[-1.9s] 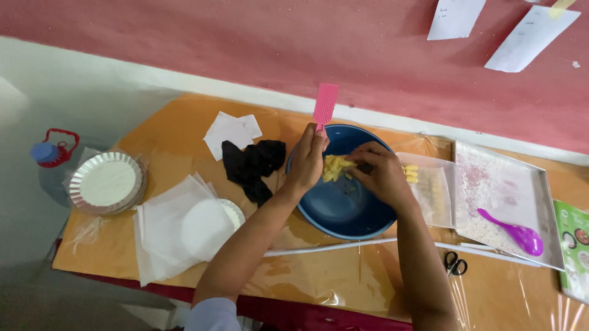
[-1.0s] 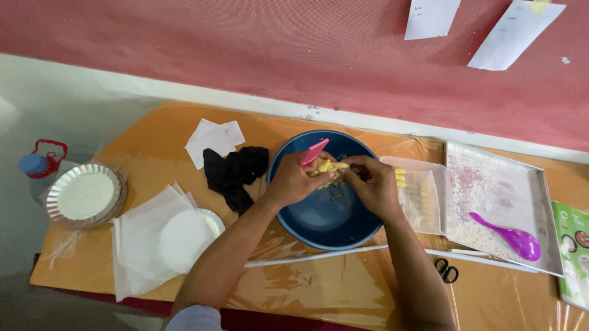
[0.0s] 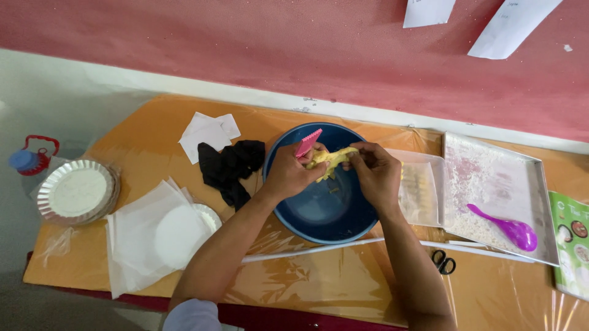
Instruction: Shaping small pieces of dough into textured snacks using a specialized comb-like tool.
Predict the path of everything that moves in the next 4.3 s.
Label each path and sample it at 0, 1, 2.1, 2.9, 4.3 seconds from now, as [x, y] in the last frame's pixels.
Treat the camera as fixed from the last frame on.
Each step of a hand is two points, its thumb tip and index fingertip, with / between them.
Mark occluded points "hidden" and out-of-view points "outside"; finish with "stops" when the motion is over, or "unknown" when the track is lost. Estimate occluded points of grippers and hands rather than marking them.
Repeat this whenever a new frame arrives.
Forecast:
pink ridged comb tool: [307, 143] [293, 137] [320, 154] stops
large yellow dough lump: [327, 162] [316, 151] [303, 171] stops
small yellow dough piece: [349, 151] [385, 138] [342, 157] [335, 162] [349, 153]
left hand: [324, 167]/[300, 167] [309, 157]/[287, 159] [329, 155]/[321, 159] [335, 165]/[304, 173] [314, 153]/[294, 166]
right hand: [349, 154]/[351, 146] [389, 142]/[392, 136] [346, 160]/[358, 157] [336, 167]/[340, 158] [345, 165]/[352, 143]

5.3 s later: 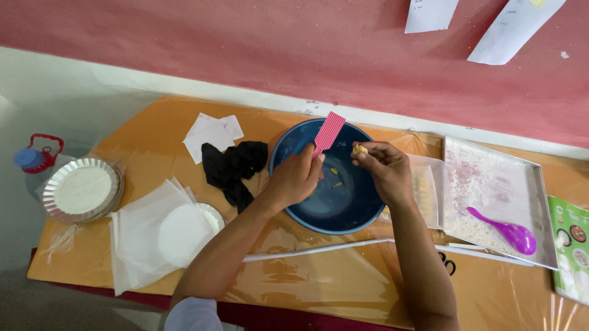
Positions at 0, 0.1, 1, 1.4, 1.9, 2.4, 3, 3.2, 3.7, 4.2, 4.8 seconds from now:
pink ridged comb tool: [329, 132] [331, 135] [352, 155] [356, 159] [358, 161] [360, 166] [363, 171] stops
small yellow dough piece: [360, 150] [363, 152] [355, 156] [360, 160] [360, 162] [362, 167] [361, 172] [360, 173] [362, 172] [361, 175] [367, 173]
left hand: [322, 157]/[320, 155] [323, 159]/[321, 154] [336, 178]/[334, 169] [337, 179]/[336, 174] [340, 182]/[337, 176] [341, 185]/[340, 178] [343, 191]/[342, 181] [343, 191]/[343, 182] [343, 192]/[341, 187] [344, 191]/[342, 191] [343, 192]/[339, 196]
right hand: [359, 154]/[362, 143] [356, 155]/[362, 148] [352, 158]/[364, 143] [362, 156]/[355, 152] [363, 158]/[360, 160] [369, 160]/[356, 175] [364, 160]/[363, 184] [360, 163]/[362, 185] [363, 165]/[358, 183] [372, 164]/[360, 185] [355, 170]/[359, 186]

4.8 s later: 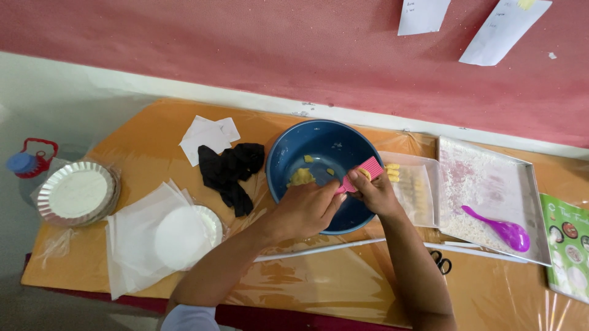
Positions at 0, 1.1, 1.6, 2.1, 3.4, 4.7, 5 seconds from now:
left hand: [341, 192]/[336, 197] [340, 189]/[334, 186] [342, 190]/[337, 188] [342, 187]/[339, 184] [342, 189]/[335, 188] [344, 174]/[341, 187] [345, 174]/[339, 188]
right hand: [352, 171]/[356, 186] [348, 174]/[353, 194] [352, 169]/[351, 191] [346, 171]/[348, 187] [344, 175]/[341, 182] stops

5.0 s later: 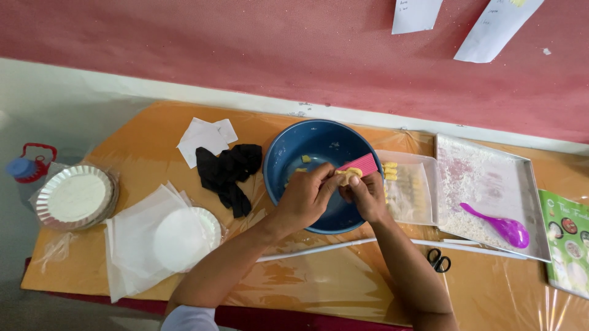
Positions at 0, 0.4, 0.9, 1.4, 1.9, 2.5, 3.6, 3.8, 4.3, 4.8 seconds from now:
right hand: [354, 176]/[340, 184] [352, 171]/[347, 185] [352, 171]/[347, 182] [363, 165]/[353, 181] [364, 161]/[358, 176] [360, 162]/[352, 173] [376, 165]/[354, 171] [361, 165]/[352, 174] [355, 168]/[350, 177] [351, 171]/[342, 180]

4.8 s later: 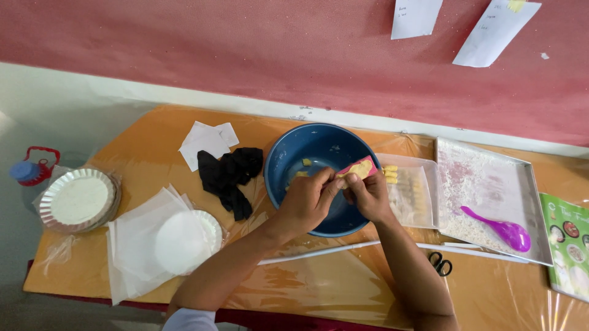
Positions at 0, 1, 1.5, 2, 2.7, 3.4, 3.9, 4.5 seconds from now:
pink ridged comb tool: [357, 171] [359, 173] [356, 173] [355, 172] [352, 169] [339, 162] [327, 159] [318, 155]
small yellow dough piece: [357, 171] [357, 175] [355, 175] [355, 174] [353, 169] [340, 159] [327, 154] [317, 152]
left hand: [341, 177]/[336, 190] [342, 179]/[339, 193] [342, 178]/[338, 191] [341, 176]/[338, 190] [337, 173]/[334, 188] [331, 159]/[331, 160] [322, 159]/[322, 157] [323, 160]/[316, 173]
right hand: [352, 174]/[342, 183] [362, 170]/[350, 180] [368, 164]/[354, 175] [370, 164]/[358, 177] [375, 168]/[350, 170] [345, 174]/[338, 178] [326, 186]/[321, 190] [334, 179]/[325, 187]

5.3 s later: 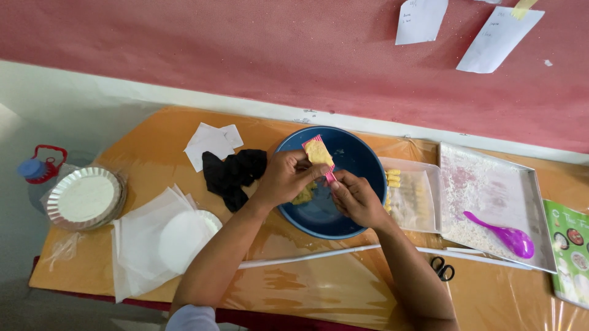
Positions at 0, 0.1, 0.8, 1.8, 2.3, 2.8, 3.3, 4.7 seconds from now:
left hand: [336, 162]/[312, 178] [335, 161]/[315, 177] [331, 166]/[327, 165] [330, 164]/[315, 176] [331, 168]/[321, 170] [330, 163]/[325, 165] [331, 166]/[324, 148] [320, 163]/[310, 138]

